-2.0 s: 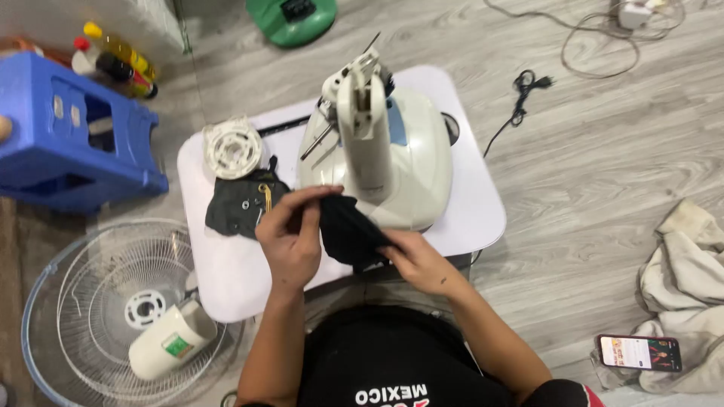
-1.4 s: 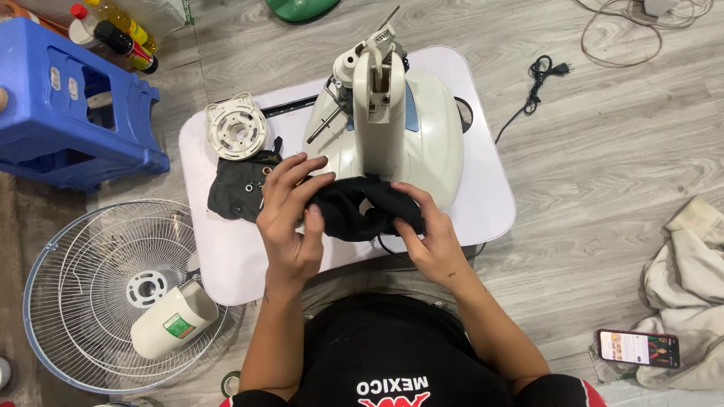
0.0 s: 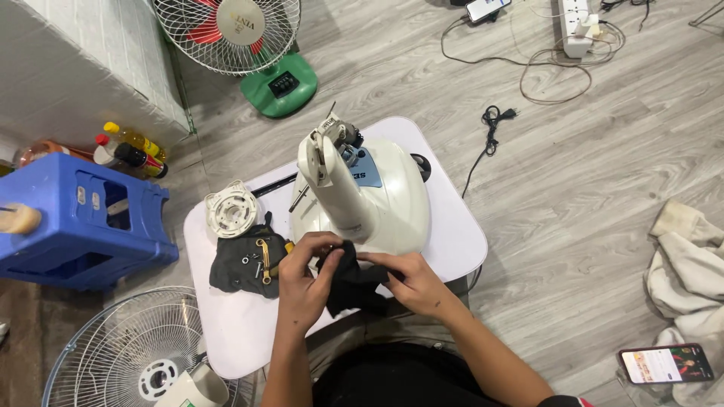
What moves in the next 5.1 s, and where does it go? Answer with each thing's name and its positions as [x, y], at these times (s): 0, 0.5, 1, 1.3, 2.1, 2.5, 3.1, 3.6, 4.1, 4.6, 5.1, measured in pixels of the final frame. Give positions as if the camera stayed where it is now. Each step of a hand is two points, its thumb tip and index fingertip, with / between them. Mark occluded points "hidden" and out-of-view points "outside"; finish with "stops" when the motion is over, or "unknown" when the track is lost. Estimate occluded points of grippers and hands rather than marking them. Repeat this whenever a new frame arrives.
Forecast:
black cloth: [353, 280] [348, 278] [340, 261] [327, 268] [338, 275] [320, 264] [338, 261] [340, 263] [313, 260] [266, 270] [244, 281]
thin metal screwdriver shaft: [366, 261] [366, 262] [365, 262] [365, 262] [352, 269] [346, 272] hidden hidden [361, 258] [346, 268] [329, 281]
left hand: [340, 246]/[343, 240] [335, 250]/[341, 243] [332, 253]/[329, 229] [326, 248]/[324, 226] [347, 258]/[346, 240] [323, 243]/[322, 226] [348, 260]/[342, 231] [336, 269]/[327, 251] [286, 265]/[286, 244] [228, 266]/[243, 247] [192, 284]/[223, 246]
right hand: [379, 272]/[357, 253] [371, 272]/[355, 258] [370, 266]/[361, 267] [365, 266]/[353, 260] [355, 277]/[347, 264] [369, 278]/[355, 273] [368, 280]/[358, 274] [378, 269]/[355, 243] [377, 271]/[365, 240] [326, 297]/[311, 277] [331, 272]/[321, 269]

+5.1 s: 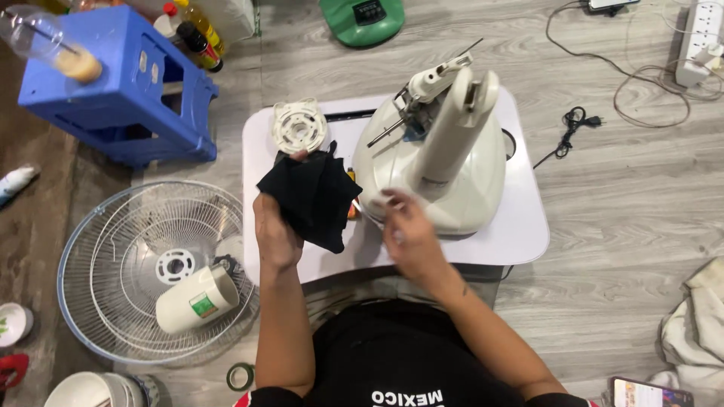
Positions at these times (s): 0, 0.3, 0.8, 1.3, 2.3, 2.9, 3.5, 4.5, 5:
black cloth: [311, 198] [347, 219] [352, 212] [296, 135] [315, 213] [314, 205] [316, 210] [312, 217] [309, 232]
left hand: [261, 181]/[300, 154] [345, 209]/[337, 201] [337, 213]/[319, 185] [237, 124]/[227, 111] [283, 229]/[282, 223] [302, 241]/[296, 229] [296, 240]/[295, 240] [288, 255]/[288, 254] [263, 235]/[266, 233]
right hand: [384, 220]/[376, 213] [364, 208]/[360, 201] [399, 166]/[395, 171] [346, 81]/[339, 78] [367, 198]/[352, 196] [360, 214]/[354, 200] [366, 210]/[364, 208] [364, 227]/[359, 227] [352, 210]/[345, 205]

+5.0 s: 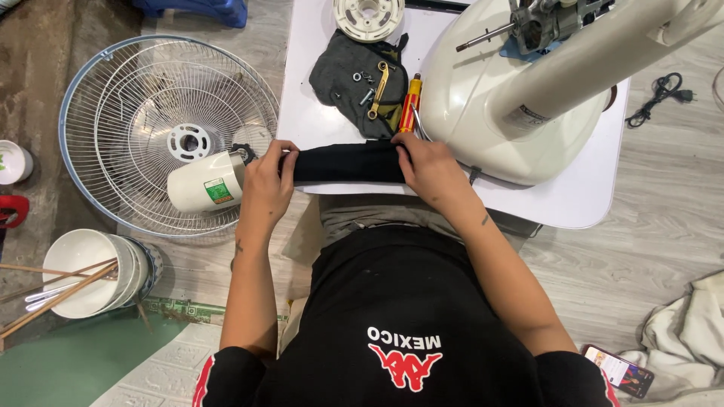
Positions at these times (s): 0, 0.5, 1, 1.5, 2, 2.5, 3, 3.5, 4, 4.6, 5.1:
black cloth: [346, 163] [346, 161] [348, 163] [362, 194] [427, 174] [472, 198] [543, 183] outside outside outside outside
left hand: [294, 155]/[297, 153] [356, 180]/[342, 143] [354, 198]/[346, 162] [339, 199]/[356, 178] [400, 182]/[439, 152] [452, 205]/[485, 191] [537, 172]/[547, 95] [666, 55]/outside [693, 46]/outside [680, 43]/outside [665, 75]/outside
right hand: [400, 149]/[394, 140] [354, 199]/[358, 151] [369, 192]/[371, 169] [380, 187]/[376, 182] [410, 206]/[413, 194] [461, 202]/[480, 173] [520, 180]/[540, 167] outside outside outside outside

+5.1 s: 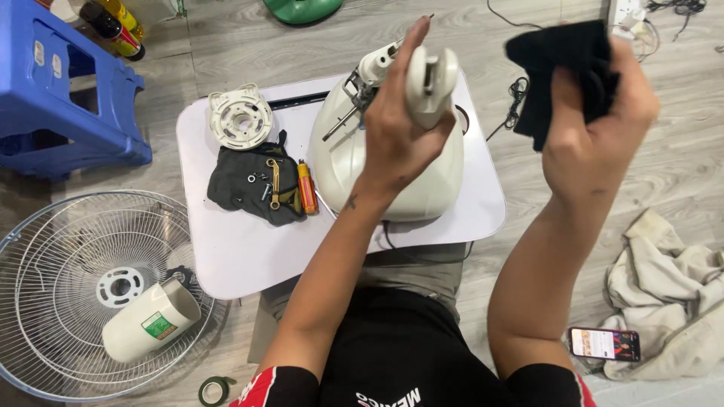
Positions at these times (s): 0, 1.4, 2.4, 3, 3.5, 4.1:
black cloth: [560, 74] [511, 170] [242, 247] [306, 221] [348, 217] [376, 206]
thin metal screwdriver shaft: [326, 205] [326, 205] [316, 225] [315, 230] hidden hidden
left hand: [452, 109]/[412, 32] [409, 201]/[393, 165] [230, 241]/[215, 237] [293, 218]/[297, 197] [350, 217]/[361, 218] [391, 215]/[388, 175]
right hand: [563, 75]/[565, 41] [502, 168]/[512, 144] [344, 254]/[337, 222] [354, 252]/[342, 242] [368, 238]/[355, 188] [419, 229]/[400, 196]

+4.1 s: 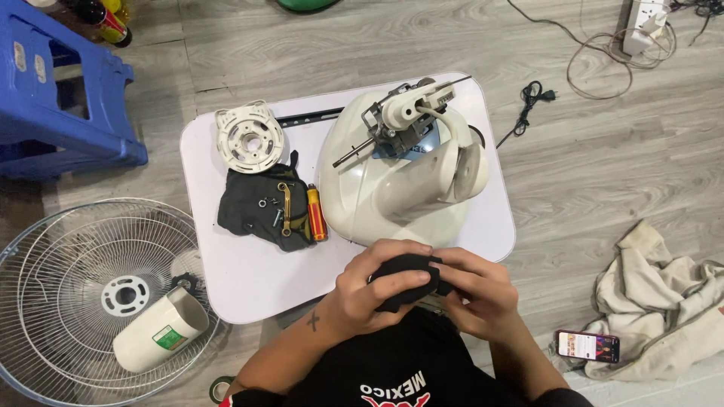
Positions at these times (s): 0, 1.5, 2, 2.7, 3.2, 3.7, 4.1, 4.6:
black cloth: [404, 280] [480, 276] [412, 263] [353, 263] [585, 212] [509, 123] [521, 117] [550, 108]
thin metal screwdriver shaft: hidden [523, 167] [435, 193] [309, 230] stops
fan motor assembly with shaft: [403, 119] [403, 119] [403, 119] [403, 119] [403, 119] [403, 119] [403, 119] [441, 114]
left hand: [420, 295]/[425, 272] [479, 298]/[487, 252] [412, 274]/[416, 237] [360, 255]/[363, 237] [454, 253]/[435, 193] [477, 192]/[465, 103] [473, 190]/[470, 113] [496, 160]/[487, 96]
right hand: [442, 296]/[429, 270] [521, 182]/[518, 171] [380, 265]/[357, 247] [396, 260]/[389, 250] [584, 191]/[568, 188] [504, 136]/[483, 119] [539, 121]/[501, 110] [487, 139]/[532, 115]

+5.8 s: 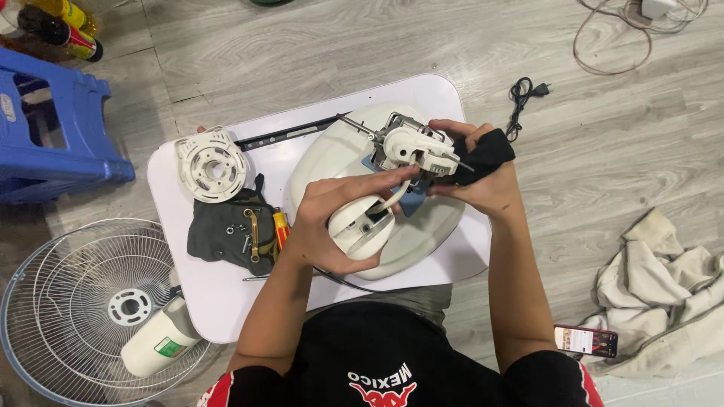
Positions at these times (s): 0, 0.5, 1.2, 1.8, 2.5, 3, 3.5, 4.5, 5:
black cloth: [484, 156] [494, 157] [501, 203] [481, 224] [403, 216] [406, 207] [416, 202] [394, 212] [394, 214]
white fan base with stand: [378, 192] [377, 198] [377, 192] [368, 188] [339, 179] [342, 178] stops
fan motor assembly with shaft: [414, 151] [420, 151] [442, 172] [436, 169] stops
left hand: [392, 238]/[399, 178] [393, 238]/[401, 173] [373, 234]/[400, 181] [402, 236]/[384, 180] [376, 227]/[360, 179] [367, 236]/[344, 218] [356, 242]/[348, 208] [339, 252]/[350, 221] [354, 239]/[331, 223]
right hand: [428, 196]/[472, 161] [432, 184]/[478, 154] [452, 204]/[494, 195] [466, 196]/[469, 191] [388, 211]/[389, 205] [386, 214]/[375, 203] [396, 207]/[387, 198] [373, 202]/[370, 205] [383, 217]/[387, 209]

